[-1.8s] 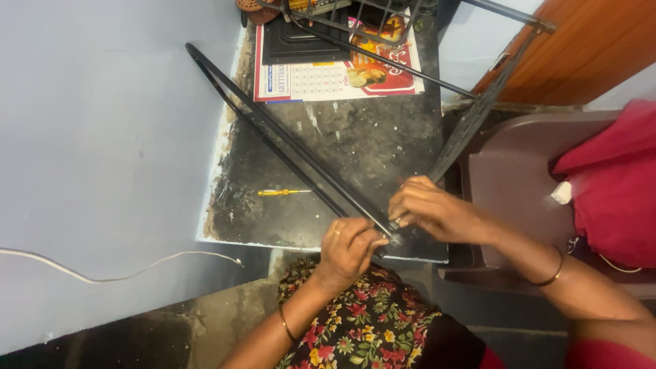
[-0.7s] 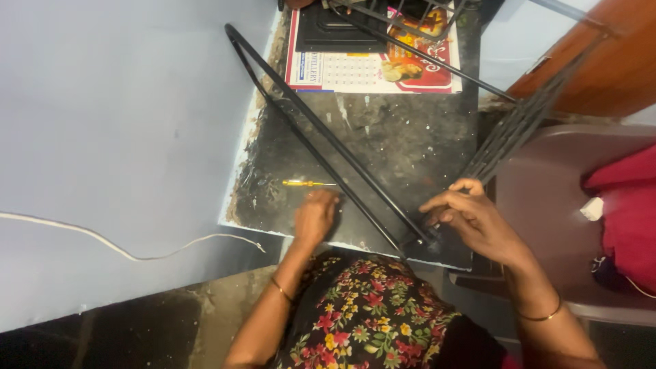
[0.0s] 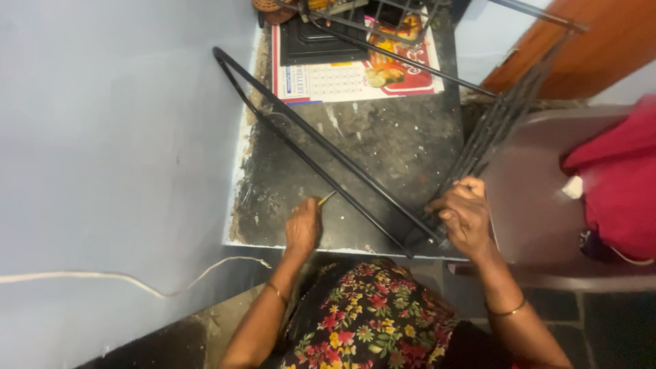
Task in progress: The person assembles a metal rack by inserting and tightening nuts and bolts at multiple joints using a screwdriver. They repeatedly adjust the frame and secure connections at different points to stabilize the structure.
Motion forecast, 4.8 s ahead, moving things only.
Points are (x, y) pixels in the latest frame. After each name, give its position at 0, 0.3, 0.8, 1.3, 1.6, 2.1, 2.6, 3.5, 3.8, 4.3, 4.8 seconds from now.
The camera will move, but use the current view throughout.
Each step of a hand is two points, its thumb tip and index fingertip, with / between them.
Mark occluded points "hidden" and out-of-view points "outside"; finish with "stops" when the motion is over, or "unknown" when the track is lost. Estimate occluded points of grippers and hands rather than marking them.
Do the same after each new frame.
black metal rack frame: (484, 141) (486, 142) (487, 147) (486, 148) (487, 147) (490, 147) (491, 146) (497, 149) stops
yellow screwdriver: (321, 202) (343, 234) (409, 264) (410, 266) (410, 267) (401, 289) (411, 268) (414, 271) (411, 271) (399, 291) (412, 269)
left hand: (318, 208)/(316, 204) (338, 243)/(341, 238) (407, 264)/(409, 282) (408, 264)/(411, 281) (408, 263)/(412, 282) (412, 263)/(417, 280) (413, 261)/(420, 274) (413, 266)/(407, 272) (410, 265)/(420, 270) (411, 260)/(418, 273) (416, 261)/(424, 268)
right hand: (443, 211)/(430, 207) (451, 215)/(437, 216) (448, 213)/(444, 222) (446, 213)/(443, 223) (445, 213)/(442, 223) (443, 212)/(440, 223) (445, 212)/(439, 222) (445, 212)/(436, 221) stops

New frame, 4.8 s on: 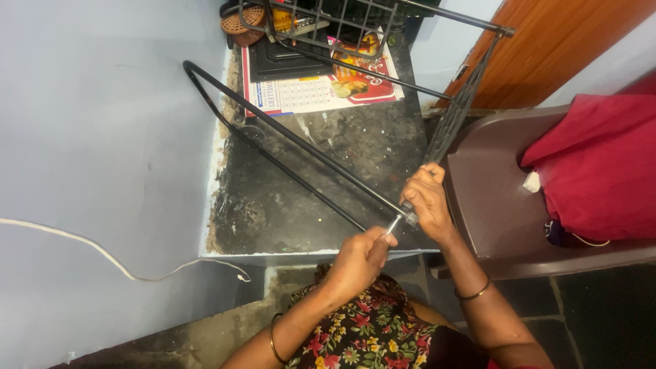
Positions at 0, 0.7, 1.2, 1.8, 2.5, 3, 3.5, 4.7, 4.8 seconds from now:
yellow screwdriver: (382, 240) (386, 233) (386, 231) (377, 238) (371, 249) (383, 231) (369, 249) (381, 230) (382, 229)
left hand: (388, 239)/(396, 246) (384, 241)/(382, 250) (369, 248)/(377, 231) (388, 237)/(388, 232) (384, 232)/(394, 245) (372, 245)/(377, 247) (373, 234)/(390, 245) (380, 238)/(375, 243) (374, 238)/(374, 237)

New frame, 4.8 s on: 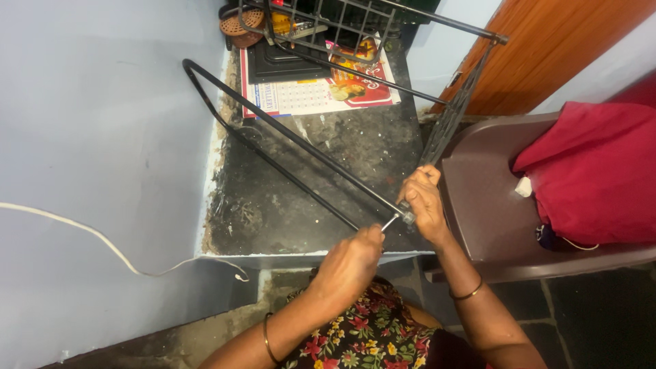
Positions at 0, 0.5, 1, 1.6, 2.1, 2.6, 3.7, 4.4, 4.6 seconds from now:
yellow screwdriver: (380, 233) (365, 235) (383, 227) (383, 231) (379, 230) (380, 229) (366, 278) (492, 221) (489, 171)
left hand: (373, 241)/(373, 240) (371, 237)/(366, 240) (396, 222)/(390, 216) (396, 221)/(391, 214) (393, 222)/(386, 216) (391, 220)/(386, 216) (372, 239)/(390, 240) (297, 174)/(297, 147) (262, 153)/(272, 117)
right hand: (410, 190)/(401, 203) (410, 193)/(400, 203) (409, 205)/(411, 208) (409, 206)/(407, 203) (410, 206)/(406, 205) (406, 206)/(405, 207) (377, 273)/(367, 258) (470, 206)/(470, 204) (471, 162)/(476, 151)

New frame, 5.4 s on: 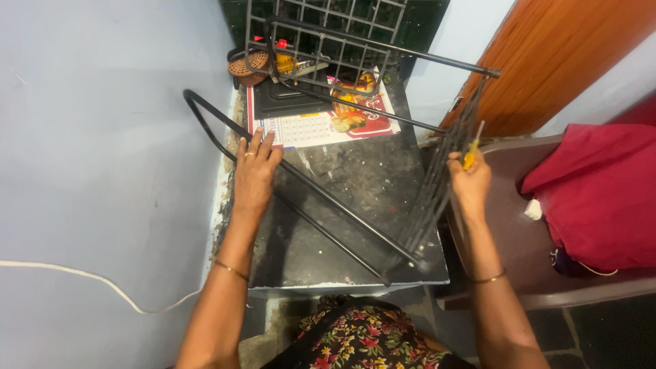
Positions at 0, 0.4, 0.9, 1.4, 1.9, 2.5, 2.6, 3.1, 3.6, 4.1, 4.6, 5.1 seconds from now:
black metal rack frame: (447, 169) (463, 183) (461, 165) (448, 155) (444, 143) (445, 132) (447, 132) (445, 134) (442, 134) stops
yellow screwdriver: (473, 152) (505, 151) (483, 128) (461, 111) (511, 156) (489, 273) (488, 271) (487, 267) (486, 265) (487, 265) (493, 253) (486, 272)
left hand: (270, 160)/(278, 151) (295, 211)/(305, 195) (327, 256)/(341, 235) (322, 236)/(331, 213) (451, 228)/(463, 209) (479, 204)/(486, 205) (482, 203)/(490, 205) (479, 205)/(485, 207) stops
right hand: (455, 160)/(459, 148) (480, 161)/(485, 141) (466, 143)/(464, 122) (448, 123)/(448, 106) (510, 152)/(500, 148) (494, 267)/(478, 263) (493, 266)/(476, 261) (493, 257)/(472, 253) (495, 261)/(474, 253) (489, 260)/(473, 255) (491, 265)/(497, 250) (485, 262)/(471, 255)

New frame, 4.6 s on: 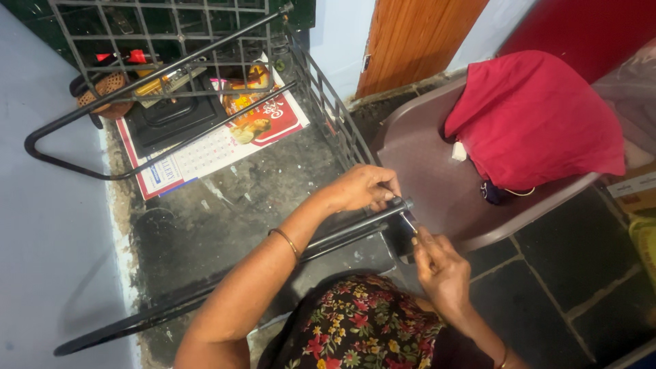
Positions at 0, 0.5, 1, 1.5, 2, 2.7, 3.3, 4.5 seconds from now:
yellow screwdriver: (417, 234) (417, 253) (414, 252) (415, 252) (418, 249) (417, 235) (418, 239) (424, 224)
right hand: (418, 247)/(420, 229) (412, 244)/(400, 239) (415, 238)/(398, 237) (416, 238)/(401, 241) (416, 242)/(404, 242) (414, 242)/(418, 231) (416, 240)/(403, 232) (407, 217)/(413, 200)

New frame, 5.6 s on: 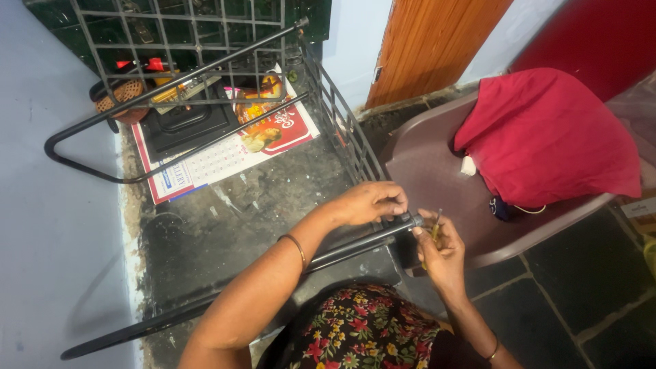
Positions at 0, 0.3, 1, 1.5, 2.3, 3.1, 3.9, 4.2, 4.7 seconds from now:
yellow screwdriver: (434, 235) (434, 235) (434, 235) (434, 235) (436, 236) (435, 234) (308, 244) (394, 205) (447, 236)
left hand: (399, 211)/(401, 210) (398, 213)/(405, 208) (401, 208)/(405, 208) (401, 212)/(405, 210) (401, 212)/(405, 211) (400, 212)/(407, 211) (392, 207)/(396, 204) (390, 204)/(393, 197) (399, 213)/(403, 210)
right hand: (418, 230)/(421, 213) (418, 230)/(421, 213) (417, 230)/(421, 214) (418, 229)/(421, 213) (419, 230)/(423, 214) (419, 228)/(423, 212) (315, 239)/(284, 213) (373, 211)/(372, 175) (427, 221)/(429, 217)

